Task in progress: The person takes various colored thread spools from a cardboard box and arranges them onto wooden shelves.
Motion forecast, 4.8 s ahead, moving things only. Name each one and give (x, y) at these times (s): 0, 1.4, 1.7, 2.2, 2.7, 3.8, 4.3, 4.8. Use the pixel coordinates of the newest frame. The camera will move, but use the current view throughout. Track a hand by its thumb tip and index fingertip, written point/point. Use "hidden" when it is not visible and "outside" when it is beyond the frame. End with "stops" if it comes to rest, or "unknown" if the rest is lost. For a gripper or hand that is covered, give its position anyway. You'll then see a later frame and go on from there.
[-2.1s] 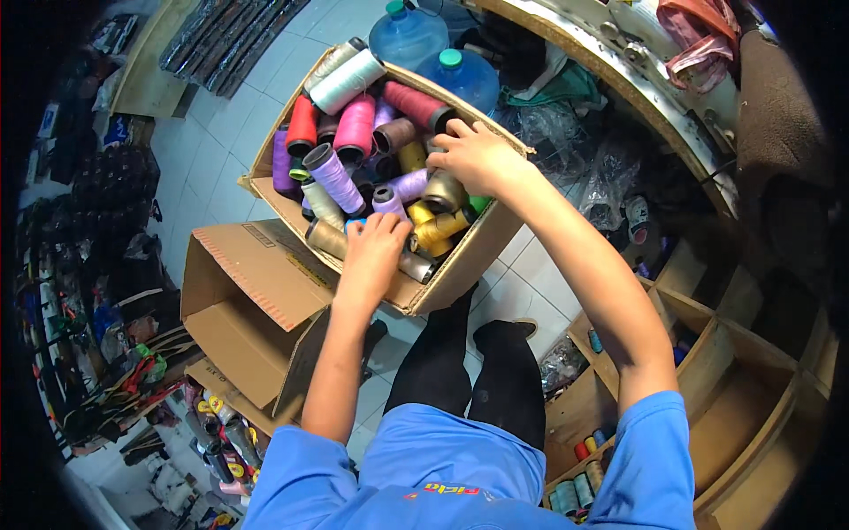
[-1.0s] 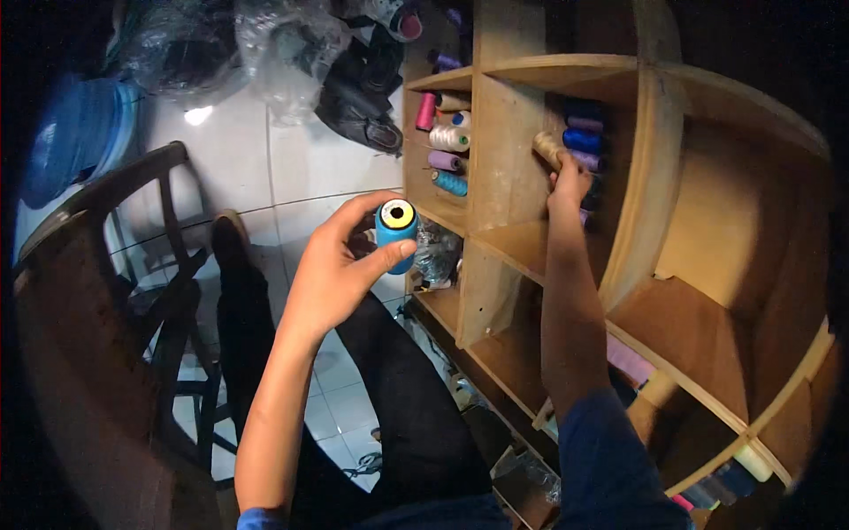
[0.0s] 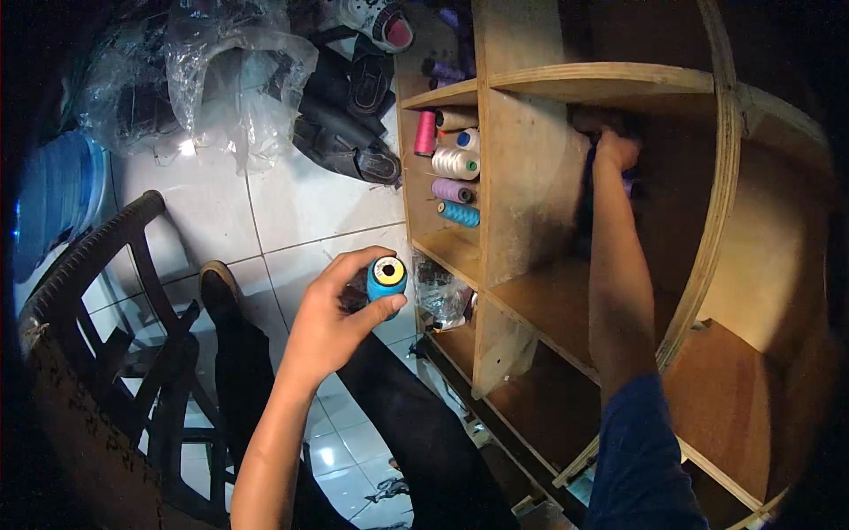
turquoise thread spool: (386, 280) (595, 137) (586, 115) (605, 120) (605, 120) (605, 120) (605, 120) hidden
golden yellow thread spool: hidden hidden hidden hidden hidden hidden (577, 158) (560, 111)
tan thread spool: hidden hidden hidden hidden hidden hidden (455, 297) (390, 292)
left hand: (399, 298)/(387, 253) (442, 251)/(405, 149) (400, 285)/(367, 198) (357, 294)/(331, 211) unknown
right hand: (597, 117)/(627, 132) (578, 132)/(584, 133) (565, 110)/(575, 123) (513, 155)/(517, 152) (125, 468)/(109, 422) unknown

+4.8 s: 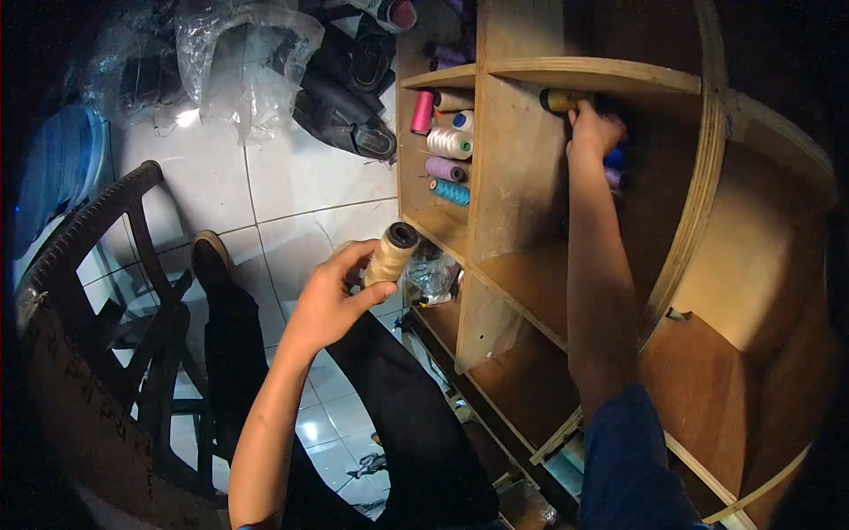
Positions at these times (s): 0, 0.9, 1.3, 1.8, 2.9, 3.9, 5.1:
golden yellow thread spool: (566, 101) (584, 101) (584, 101) hidden hidden hidden hidden
tan thread spool: (390, 257) (480, 152) (563, 121) (564, 103) (622, 129) (622, 129) hidden
lavender thread spool: hidden hidden hidden hidden hidden (580, 407) (638, 100)
left hand: (390, 285)/(382, 246) (458, 188)/(451, 135) (434, 211)/(374, 115) (364, 251)/(321, 168) unknown
right hand: (577, 97)/(598, 105) (449, 199)/(452, 171) (536, 118)/(547, 114) (530, 94)/(545, 109) unknown

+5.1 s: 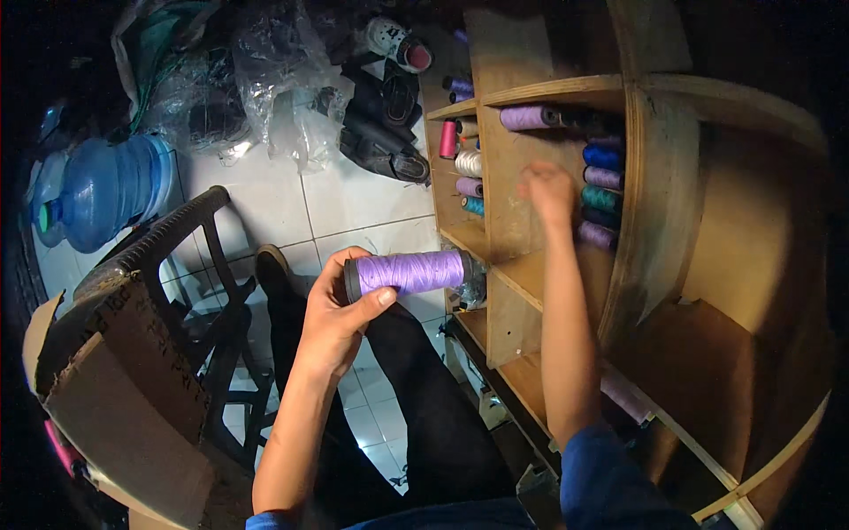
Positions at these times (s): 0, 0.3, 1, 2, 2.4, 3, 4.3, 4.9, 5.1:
large lavender thread spool: (406, 273) (417, 263) (516, 130) (519, 117) stops
cream thread spool: (117, 445) (117, 445) (117, 445) (117, 445) (117, 445) (118, 452) (525, 245) (612, 236) (586, 244)
lime green thread spool: (106, 368) (106, 368) (106, 368) (106, 368) (106, 368) (106, 368) hidden (419, 301) (400, 304)
left hand: (396, 292)/(372, 254) (403, 274)/(384, 244) (390, 243)/(348, 223) (358, 282)/(327, 242) unknown
right hand: (521, 159)/(535, 156) (519, 156)/(520, 153) (525, 139)/(543, 125) (498, 137)/(528, 128) (348, 360)/(341, 344) (315, 274)/(315, 250) (534, 250)/(550, 245) (621, 234)/(636, 240) (588, 244)/(608, 246)

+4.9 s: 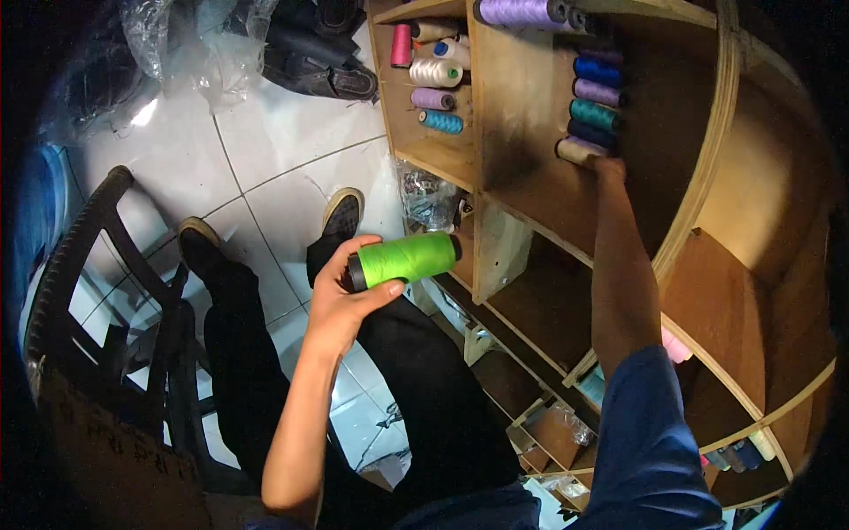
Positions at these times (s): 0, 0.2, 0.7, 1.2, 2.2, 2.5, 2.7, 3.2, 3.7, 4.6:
cream thread spool: (580, 152) (553, 161) (572, 156) stops
lime green thread spool: (405, 260) (382, 271) (397, 266) (392, 253) (553, 160) stops
left hand: (401, 285)/(381, 240) (378, 298)/(355, 246) (380, 298)/(357, 241) (387, 288)/(359, 219) (371, 277)/(313, 203) unknown
right hand: (589, 151)/(603, 157) (554, 160)/(573, 162) (564, 146)/(579, 151) (439, 263)/(425, 217) (564, 164)/(573, 165) (561, 160)/(576, 160) (570, 154)/(588, 156) (332, 386)/(295, 359) (229, 423)/(181, 400) unknown

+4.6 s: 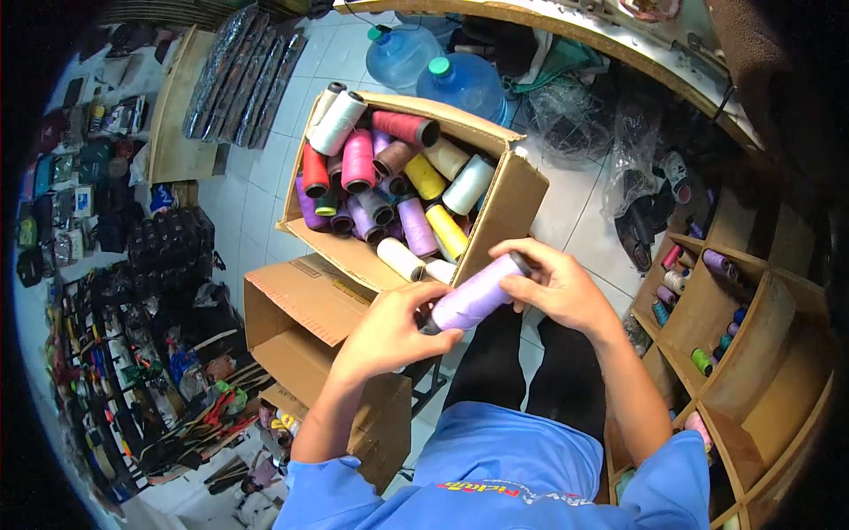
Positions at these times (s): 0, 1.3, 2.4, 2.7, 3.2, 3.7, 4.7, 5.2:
pale lavender thread spool: (475, 294) (701, 356) (698, 341) (698, 341) (698, 341) (698, 341) hidden hidden
dark red thread spool: (405, 127) (628, 338) (634, 306) (664, 324) (690, 353) stops
left hand: (456, 330)/(450, 285) (609, 330)/(611, 320) (612, 293)/(613, 289) (633, 309)/(620, 294) (609, 308)/(590, 289) (600, 307)/(581, 287) (369, 204)/(366, 192) (349, 189)/(339, 189)
right hand: (509, 275)/(503, 240) (704, 351)/(713, 356) (648, 331)/(646, 322) (671, 346)/(673, 341) (692, 357)/(704, 357) (684, 362)/(697, 351) (649, 299)/(650, 291) (626, 305)/(631, 297)

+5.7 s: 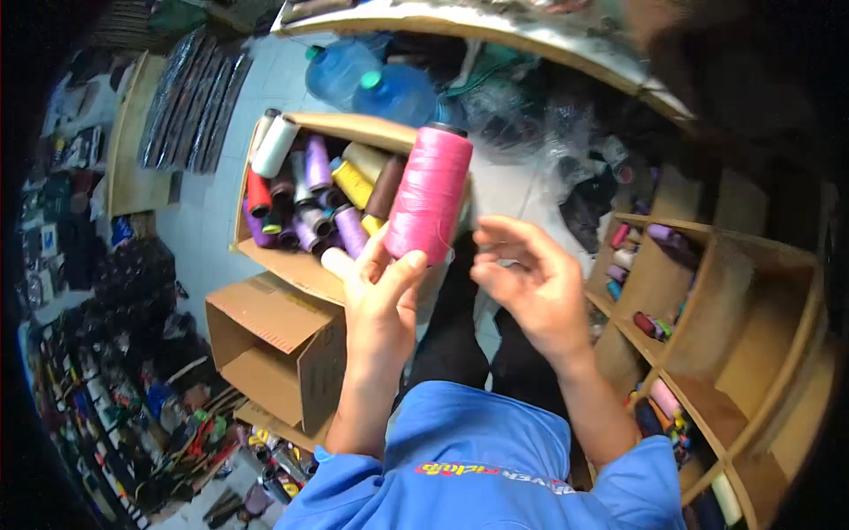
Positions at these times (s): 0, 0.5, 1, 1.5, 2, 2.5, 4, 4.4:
pink thread spool: (428, 193) (687, 155) (636, 472) (695, 334) (671, 336) (532, 280) (695, 291) (702, 280)
pale mint thread spool: (275, 146) (275, 146) (275, 146) (275, 146) (275, 146) (275, 146) (607, 254) (588, 265)
left hand: (416, 251)/(403, 212) (639, 326)/(654, 219) (562, 504)/(654, 421) (573, 384)/(695, 419) (548, 399)/(618, 438) (353, 226)/(307, 160) (597, 271)/(601, 246) (580, 281)/(583, 258)
right hand: (475, 271)/(484, 221) (731, 384)/(712, 362) (702, 438)/(696, 412) (789, 351)/(762, 326) (686, 421)/(684, 283) (609, 283)/(574, 230) (699, 291)/(703, 301) (707, 273)/(712, 284)

